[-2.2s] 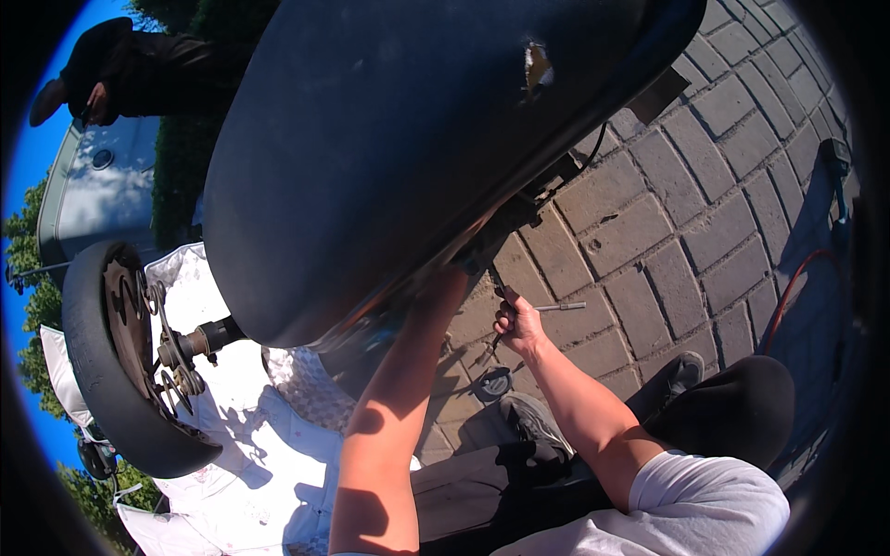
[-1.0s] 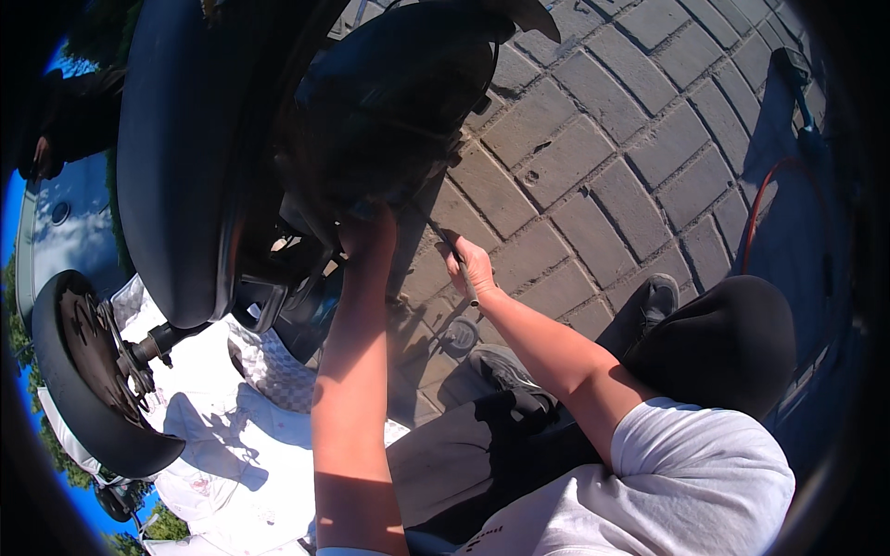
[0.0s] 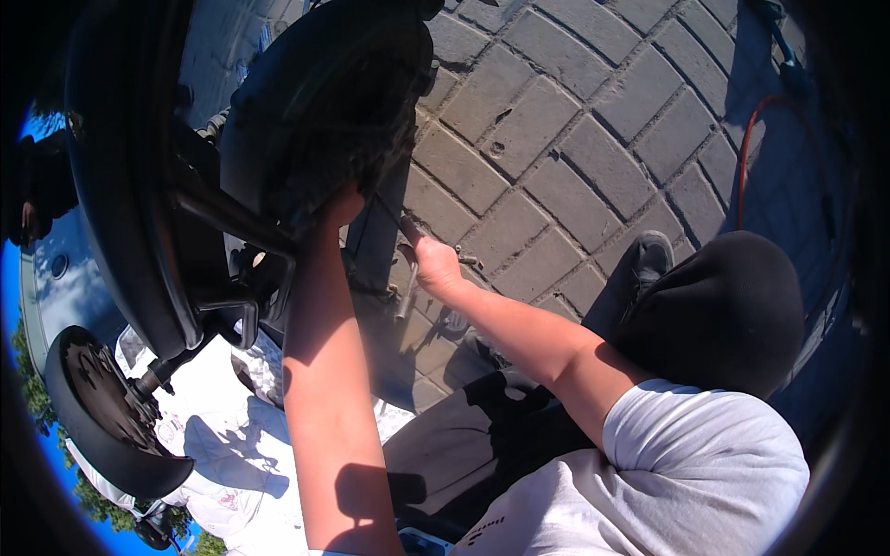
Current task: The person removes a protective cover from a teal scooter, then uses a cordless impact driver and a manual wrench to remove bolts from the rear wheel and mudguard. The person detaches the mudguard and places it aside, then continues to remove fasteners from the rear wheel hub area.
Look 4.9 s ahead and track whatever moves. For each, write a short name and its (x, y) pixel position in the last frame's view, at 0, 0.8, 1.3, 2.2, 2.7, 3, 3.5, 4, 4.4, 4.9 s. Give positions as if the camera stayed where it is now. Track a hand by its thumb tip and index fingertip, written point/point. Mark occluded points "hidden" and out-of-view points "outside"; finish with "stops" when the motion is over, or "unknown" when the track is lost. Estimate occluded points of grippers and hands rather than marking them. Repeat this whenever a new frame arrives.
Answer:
right hand: (406, 249)/(405, 223) (403, 251)/(402, 223) (416, 218)/(422, 237) (413, 220)/(416, 230) (394, 254)/(396, 221) (402, 233)/(396, 248) (402, 252)/(401, 214) (413, 223)/(408, 244) (404, 243)/(402, 213) (409, 229)/(405, 246)

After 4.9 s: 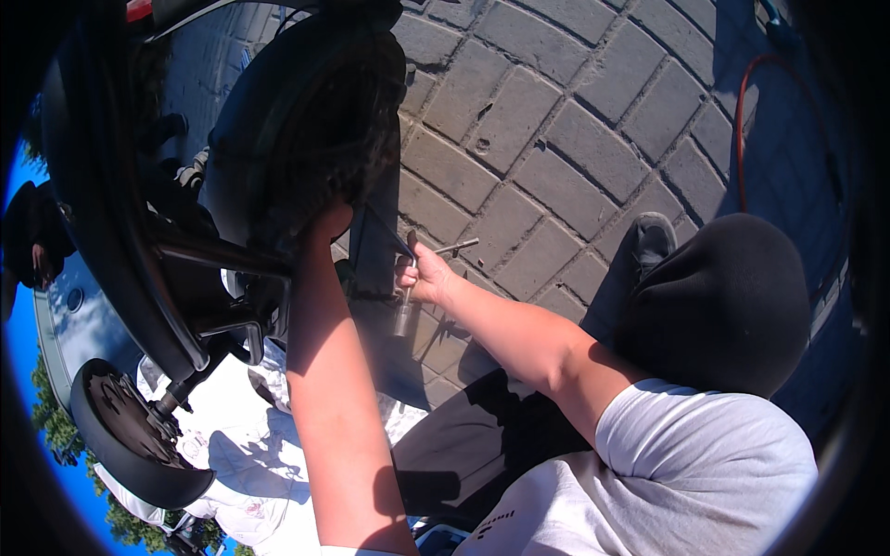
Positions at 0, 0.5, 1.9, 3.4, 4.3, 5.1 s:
Y-shaped metal socket wrench: (416, 257) (419, 252) (432, 239) (436, 237) (431, 241) (423, 243)
left hand: (342, 201)/(344, 183) (340, 202)/(342, 182) (341, 184)/(332, 167) (350, 218)/(337, 196) (350, 219)/(338, 192) (353, 221)/(339, 204)
right hand: (406, 233)/(403, 251) (403, 258)/(396, 220) (408, 226)/(419, 237) (413, 228)/(418, 234) (411, 240)/(407, 227) (404, 248)/(402, 237)

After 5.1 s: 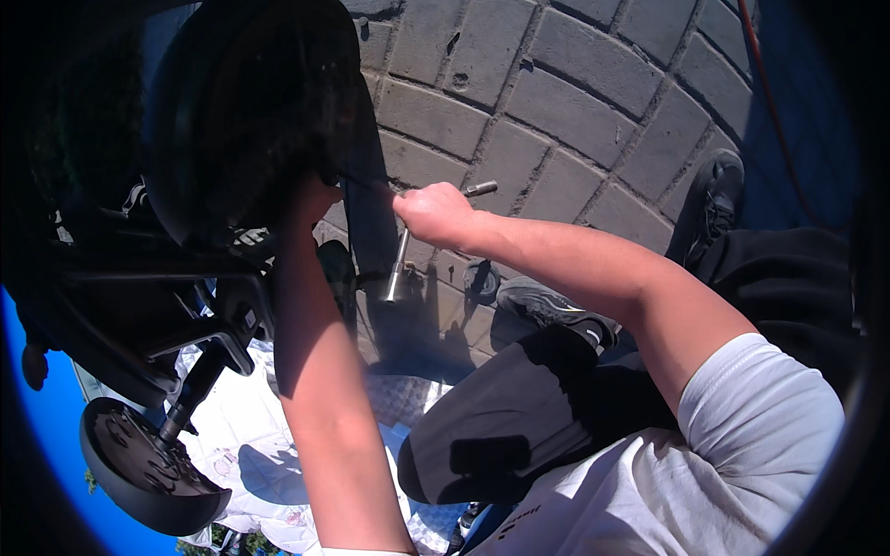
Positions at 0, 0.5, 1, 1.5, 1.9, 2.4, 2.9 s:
right hand: (397, 215)/(392, 204) (399, 193)/(406, 198) (390, 205)/(390, 207) (404, 196)/(397, 192) (400, 187)/(415, 198) (415, 205)/(410, 198) (400, 193)/(409, 200)

